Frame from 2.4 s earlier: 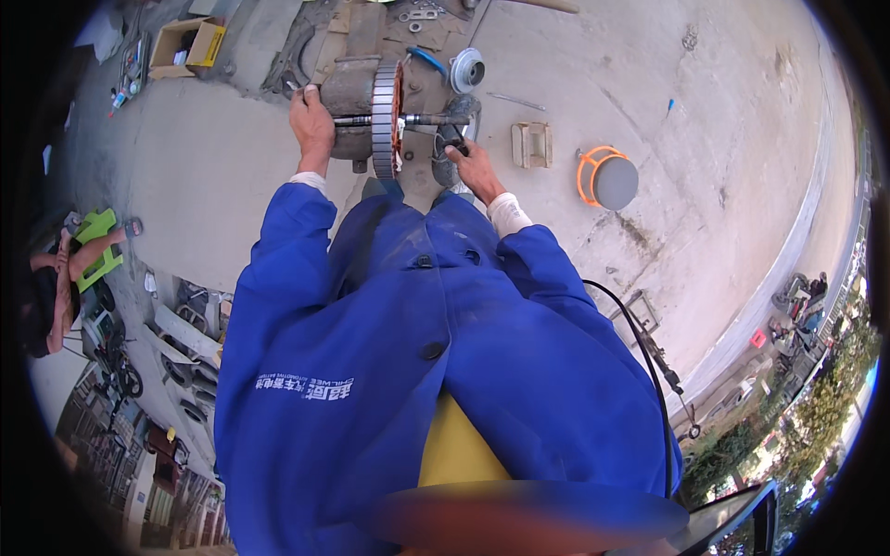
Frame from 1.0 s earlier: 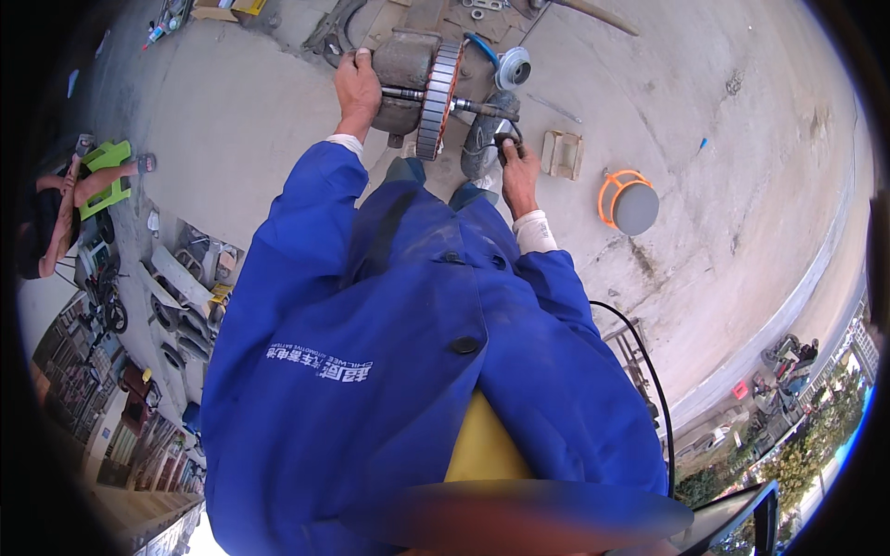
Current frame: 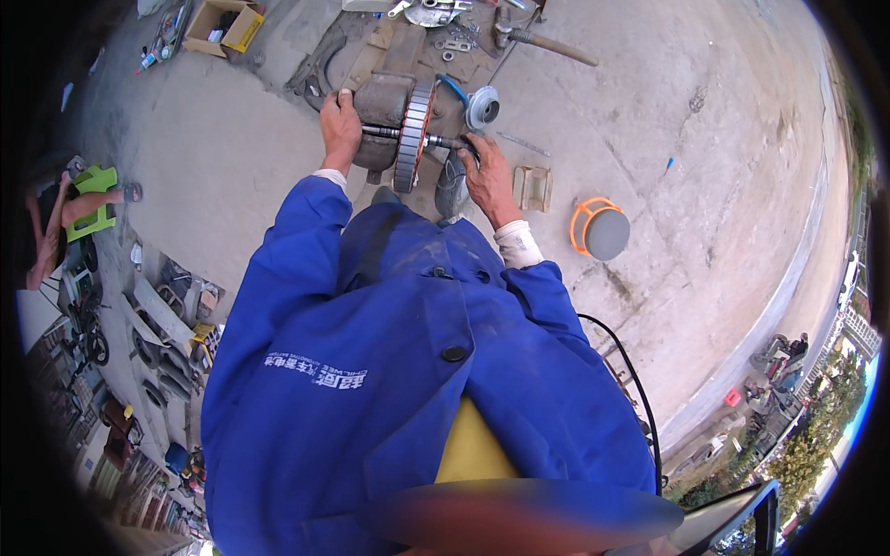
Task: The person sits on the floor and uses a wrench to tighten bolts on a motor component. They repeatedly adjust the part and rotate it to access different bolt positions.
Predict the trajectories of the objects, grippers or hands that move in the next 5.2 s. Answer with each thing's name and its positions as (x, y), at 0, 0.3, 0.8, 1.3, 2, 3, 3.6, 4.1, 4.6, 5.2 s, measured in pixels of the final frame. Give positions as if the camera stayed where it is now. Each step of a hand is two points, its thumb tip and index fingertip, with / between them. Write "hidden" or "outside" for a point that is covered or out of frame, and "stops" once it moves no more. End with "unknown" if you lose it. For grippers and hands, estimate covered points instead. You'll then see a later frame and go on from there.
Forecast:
motor stator with copper windings and axle: (413, 135) (416, 135) (429, 133) (435, 133) (431, 134) (425, 133) (427, 131) (423, 134) (413, 138) (409, 140)
metal vise handle bar: (331, 100) (332, 101) (342, 100) (352, 99) hidden hidden hidden hidden hidden (325, 98)
right hand: (462, 154)/(468, 136) (454, 154)/(461, 134) (441, 148)/(455, 143) (446, 146)/(455, 137) (444, 148)/(454, 141) (436, 149)/(446, 137) (436, 148)/(450, 139) (435, 148)/(452, 140) (432, 151)/(447, 143) (429, 152)/(443, 143)

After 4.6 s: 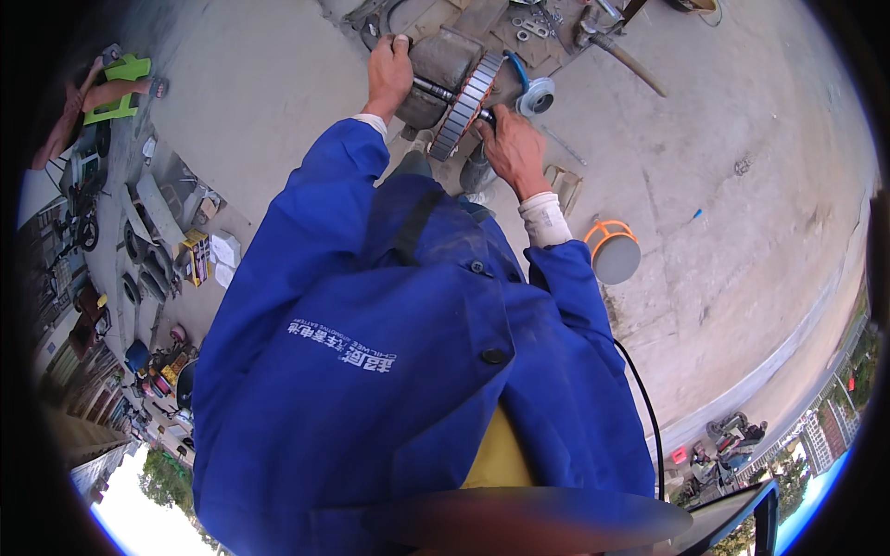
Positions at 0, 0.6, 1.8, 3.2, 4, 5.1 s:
motor stator with copper windings and axle: (464, 106) (460, 106) (499, 113) (503, 116) (507, 121) (516, 125)
metal vise handle bar: hidden (386, 38) (387, 103) (436, 138) (443, 142) (447, 143)
left hand: (401, 35)/(402, 39) (398, 35)/(396, 40) (370, 92)/(374, 88) (436, 128)/(437, 133) (436, 136)/(441, 135) (444, 135)/(447, 139)
right hand: (480, 125)/(497, 122) (476, 125)/(493, 120) (502, 133)/(514, 131) (502, 137)/(498, 122) (506, 144)/(503, 120) (511, 154)/(509, 129)

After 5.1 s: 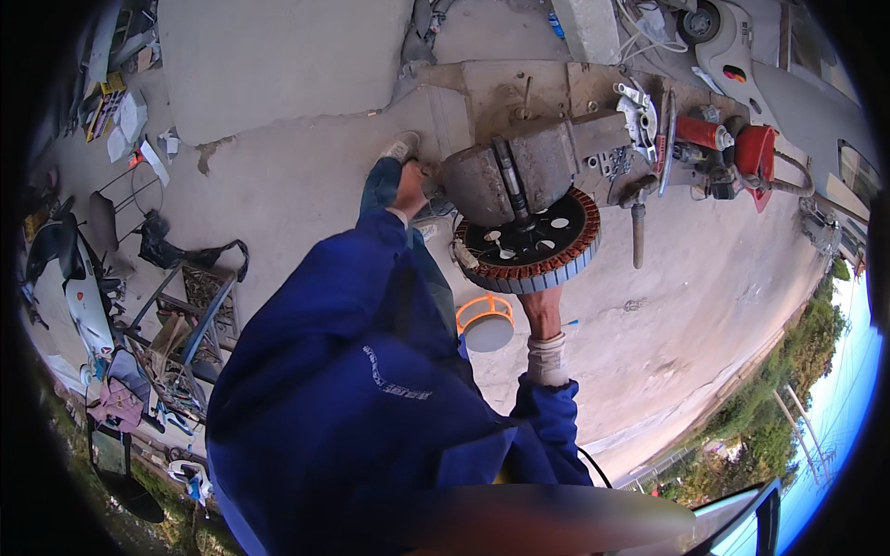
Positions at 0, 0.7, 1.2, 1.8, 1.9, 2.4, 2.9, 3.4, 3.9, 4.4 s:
motor stator with copper windings and axle: (527, 239) (513, 213) (514, 218) (517, 285) (516, 283) (528, 294) (521, 325) (509, 305) (527, 240) (509, 180)
metal vise handle bar: (428, 178) (442, 250) (398, 193) (403, 161) (403, 161) (403, 161) (403, 161) hidden hidden hidden
left hand: (432, 169)/(430, 172) (452, 276)/(441, 291) (362, 171)/(418, 208) (519, 237)/(519, 215) (531, 245)/(523, 238) (575, 264)/(560, 275) (597, 345)/(559, 365) (615, 367)/(536, 365) (678, 251)/(556, 247) (611, 77)/(485, 123)
right hand: (503, 261)/(518, 236) (509, 237)/(512, 229) (509, 241)/(512, 241) (506, 308)/(510, 288) (503, 302)/(507, 283) (502, 272)/(508, 252) (480, 319)/(490, 299) (473, 275)/(489, 255) (498, 233)/(515, 220) (494, 201)/(515, 191)

